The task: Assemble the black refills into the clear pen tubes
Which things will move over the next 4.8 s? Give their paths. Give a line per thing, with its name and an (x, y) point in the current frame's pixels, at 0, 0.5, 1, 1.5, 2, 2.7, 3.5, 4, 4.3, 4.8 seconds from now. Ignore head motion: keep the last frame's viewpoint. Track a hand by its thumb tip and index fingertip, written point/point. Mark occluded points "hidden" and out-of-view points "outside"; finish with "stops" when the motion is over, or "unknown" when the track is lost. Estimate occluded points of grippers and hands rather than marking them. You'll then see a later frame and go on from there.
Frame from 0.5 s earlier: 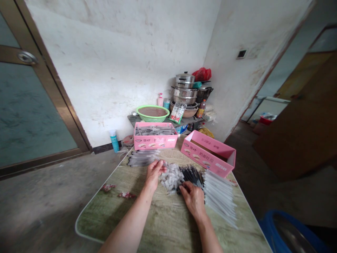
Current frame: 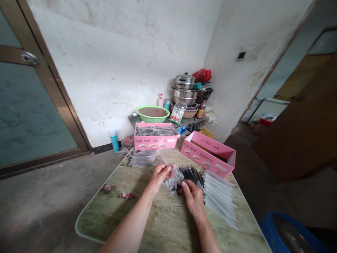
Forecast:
bunch of clear pen tubes: (167, 168) (156, 164) (173, 172) (177, 183) (178, 184) (180, 193) (181, 194) (177, 183) (181, 196) (177, 183)
left hand: (172, 168)/(174, 168) (158, 159)/(159, 160) (176, 172)/(177, 172) (174, 170)/(175, 172) (172, 168)/(174, 171) (175, 171)/(176, 174) (176, 173)/(177, 177) (176, 171)/(176, 174) (178, 174)/(179, 179) (176, 171)/(177, 175)
right hand: (184, 183)/(181, 188) (192, 182)/(191, 182) (182, 183)/(178, 188) (180, 186)/(174, 193) (180, 183)/(173, 193) (179, 184)/(171, 193) (179, 183)/(171, 191) (176, 183)/(176, 190) (179, 184)/(172, 192) (175, 183)/(174, 192)

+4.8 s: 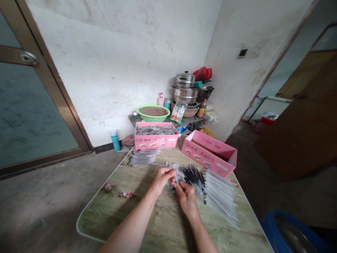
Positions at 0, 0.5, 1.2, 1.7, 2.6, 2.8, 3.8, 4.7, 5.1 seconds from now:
bunch of clear pen tubes: (177, 183) (184, 196) (190, 178) (219, 178) (220, 179) hidden hidden hidden hidden
bunch of clear pen tubes: hidden hidden hidden hidden (144, 166) (153, 163) (166, 169) stops
left hand: (177, 171)/(177, 174) (180, 175)/(182, 179) (176, 170)/(177, 171) (176, 177)/(179, 174) (152, 166)/(155, 163) (157, 160)/(159, 157) (173, 166)/(174, 169) stops
right hand: (176, 183)/(175, 192) (183, 184)/(176, 193) (191, 180)/(191, 176) (215, 183)/(213, 182) (202, 181)/(202, 179) (197, 181)/(196, 179) (182, 182)/(178, 190) (177, 185)/(180, 192) (178, 185)/(180, 191)

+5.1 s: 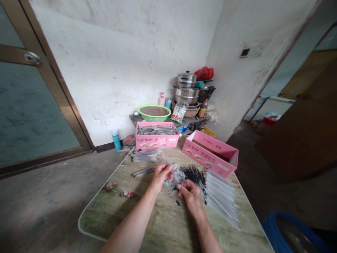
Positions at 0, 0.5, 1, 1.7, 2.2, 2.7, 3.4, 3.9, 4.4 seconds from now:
bunch of clear pen tubes: (167, 169) (166, 169) (167, 169) (162, 167) (163, 167) (166, 167) (177, 175) (182, 190) (177, 181)
left hand: (173, 166)/(173, 170) (173, 165)/(172, 169) (173, 166)/(173, 170) (167, 161)/(167, 164) (167, 162)/(168, 164) (171, 164)/(171, 166) (178, 174)/(182, 175) (177, 172)/(180, 172) (176, 169)/(176, 173)
right hand: (178, 185)/(181, 191) (179, 184)/(179, 189) (178, 184)/(180, 192) (190, 180)/(188, 187) (182, 186)/(182, 188) (182, 185)/(181, 189) (191, 181)/(187, 183) (182, 184)/(175, 192) (178, 185)/(179, 194)

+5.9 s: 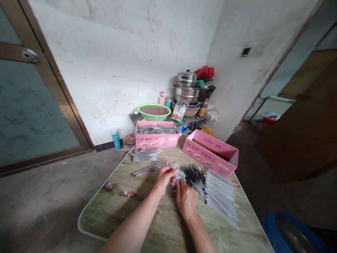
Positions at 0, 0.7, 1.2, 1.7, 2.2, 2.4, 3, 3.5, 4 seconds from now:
bunch of clear pen tubes: (177, 179) (184, 192) (186, 178) (222, 179) (221, 178) (221, 179) hidden hidden hidden
bunch of clear pen tubes: (144, 170) (144, 170) (144, 170) (144, 170) (144, 170) (144, 170) (145, 171) (155, 171) (159, 170)
left hand: (179, 169)/(176, 174) (181, 173)/(183, 178) (175, 165)/(176, 168) (174, 172)/(176, 171) (174, 173)/(176, 172) (161, 165)/(165, 161) (155, 167)/(157, 166) (152, 155)/(153, 153) (159, 157)/(159, 157)
right hand: (178, 182)/(177, 188) (183, 180)/(179, 191) (186, 181)/(185, 179) (218, 183)/(217, 180) (206, 180)/(205, 177) (203, 181)/(202, 178) (202, 181)/(201, 179) (191, 183)/(189, 179) (185, 183)/(181, 180)

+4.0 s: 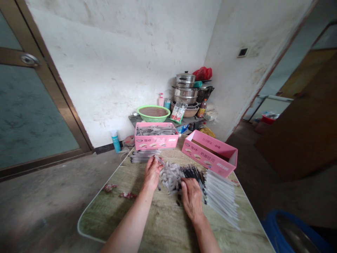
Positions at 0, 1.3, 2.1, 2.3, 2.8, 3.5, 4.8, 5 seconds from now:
left hand: (158, 158)/(158, 158) (170, 165)/(169, 167) stops
right hand: (184, 184)/(180, 181) (179, 185)/(179, 187) (178, 185)/(180, 185) (179, 185)/(178, 186) (178, 185)/(180, 187) (177, 185)/(179, 187) stops

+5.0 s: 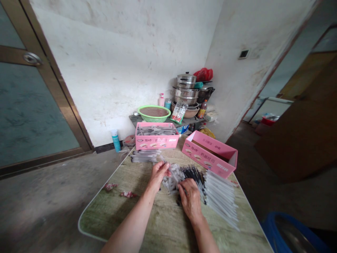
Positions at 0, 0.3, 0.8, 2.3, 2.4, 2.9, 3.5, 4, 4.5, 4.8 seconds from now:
bunch of clear pen tubes: (164, 170) (162, 170) (162, 170) (179, 188) (181, 190) (176, 181) (176, 182) (180, 182) (213, 176) (221, 179)
left hand: (170, 164)/(169, 166) (168, 163)/(167, 165) (168, 163)/(168, 165) (177, 172)/(180, 174) (178, 173)/(181, 176) (176, 170)/(177, 175) (176, 170)/(177, 175) (172, 165)/(172, 170) (176, 174)/(178, 170) (172, 171)/(175, 167)
right hand: (180, 185)/(178, 188) (180, 185)/(178, 187) (181, 186)/(179, 190) (180, 183)/(173, 190) (180, 184)/(173, 192) (178, 183)/(174, 190) (178, 182)/(173, 190) (179, 184)/(178, 190) (207, 180)/(206, 174) (216, 184)/(215, 179)

